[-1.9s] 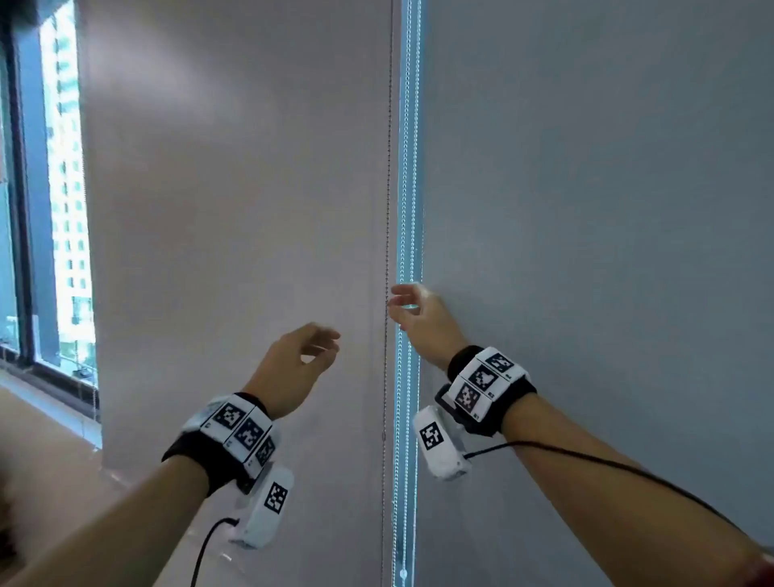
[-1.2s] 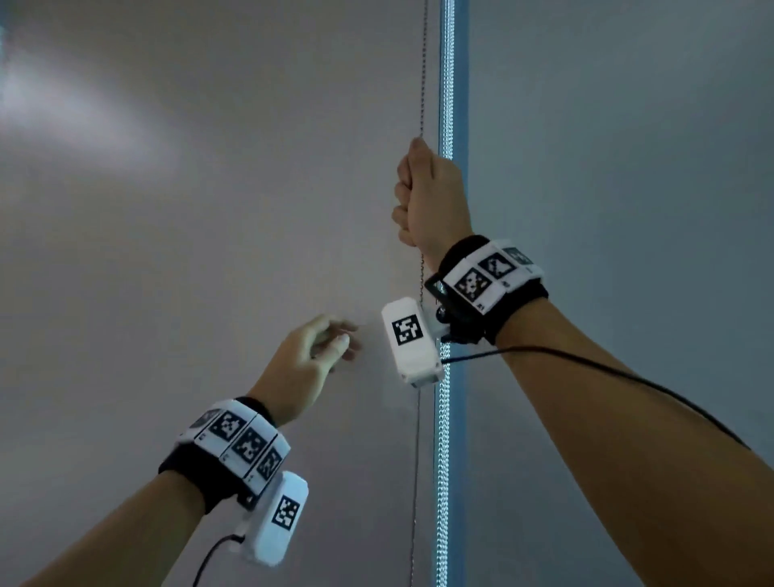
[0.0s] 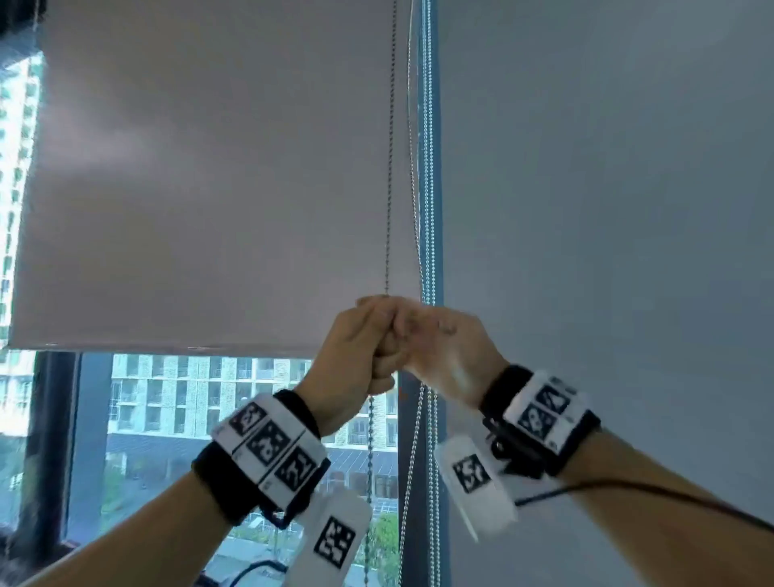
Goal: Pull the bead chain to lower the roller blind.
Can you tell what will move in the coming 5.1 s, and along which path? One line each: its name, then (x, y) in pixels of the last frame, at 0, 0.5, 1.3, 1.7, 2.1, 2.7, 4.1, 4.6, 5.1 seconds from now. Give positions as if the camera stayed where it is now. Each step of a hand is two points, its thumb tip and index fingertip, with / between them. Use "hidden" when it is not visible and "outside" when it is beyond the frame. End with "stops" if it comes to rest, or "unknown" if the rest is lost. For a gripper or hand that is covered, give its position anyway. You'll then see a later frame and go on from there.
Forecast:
metal bead chain: (385, 309) (367, 311) (368, 222) (361, 157) (388, 198) (350, 185) (340, 247) (341, 382) (345, 358)
gray-brown roller blind: (224, 182) (240, 81) outside outside outside outside hidden hidden hidden
left hand: (389, 301)/(397, 334) (361, 187)/(403, 215) (360, 94)/(392, 130) (366, 143)/(381, 171) (383, 264)/(395, 286) (368, 96)/(384, 112) (354, 214)/(360, 212) unknown
right hand: (397, 317)/(373, 326) (351, 382)/(376, 419) (352, 287)/(382, 331) (414, 160)/(365, 166) (368, 87)/(376, 101) (369, 304)/(334, 313) (395, 226)/(379, 250) (359, 476)/(361, 503) (359, 398)/(366, 431)

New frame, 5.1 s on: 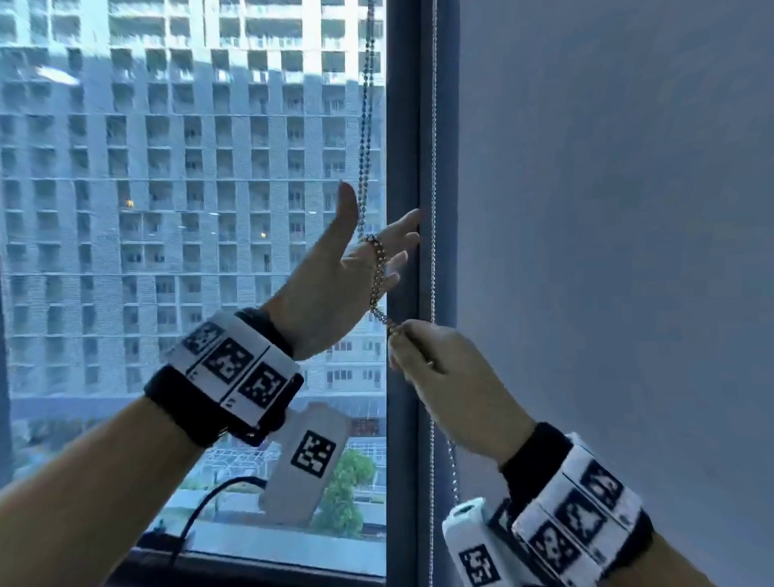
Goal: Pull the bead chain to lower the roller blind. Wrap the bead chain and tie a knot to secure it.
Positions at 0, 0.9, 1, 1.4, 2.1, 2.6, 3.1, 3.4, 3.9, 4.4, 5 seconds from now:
metal bead chain: (376, 284) (421, 270) (422, 275) (431, 277) (391, 304) (396, 292) (383, 299) (389, 303) (372, 306) (372, 311) (376, 328)
left hand: (332, 180)/(413, 213) (417, 180)/(450, 218) (425, 191)/(458, 227) (424, 191)/(469, 228) (399, 229)/(442, 248) (400, 248)/(429, 247) (393, 249)/(425, 246) (404, 247)/(435, 244) (389, 251)/(421, 241) (383, 257)/(415, 253) (399, 260)/(432, 275)
right hand: (390, 331)/(399, 368) (401, 266)/(410, 290) (406, 272)/(418, 297) (413, 271)/(422, 283) (413, 314)/(433, 330) (506, 253)/(519, 264) (516, 333)/(515, 353) (397, 302)/(391, 292) (373, 311)/(385, 344) (383, 324)/(387, 355) (377, 330)/(364, 346)

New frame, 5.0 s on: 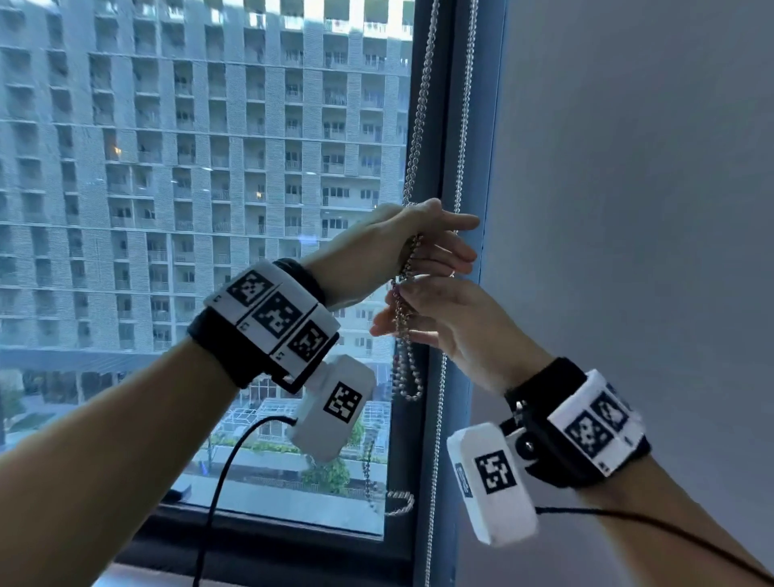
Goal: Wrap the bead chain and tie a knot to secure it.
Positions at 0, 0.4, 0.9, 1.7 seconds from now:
metal bead chain: (403, 284) (402, 282) (361, 262) (386, 324)
left hand: (437, 205)/(469, 228) (406, 200)/(449, 230) (305, 213)/(322, 209) (384, 301)/(391, 313)
right hand: (403, 287)/(389, 304) (404, 297)/(399, 319) (399, 273)/(398, 296) (375, 373)/(369, 387)

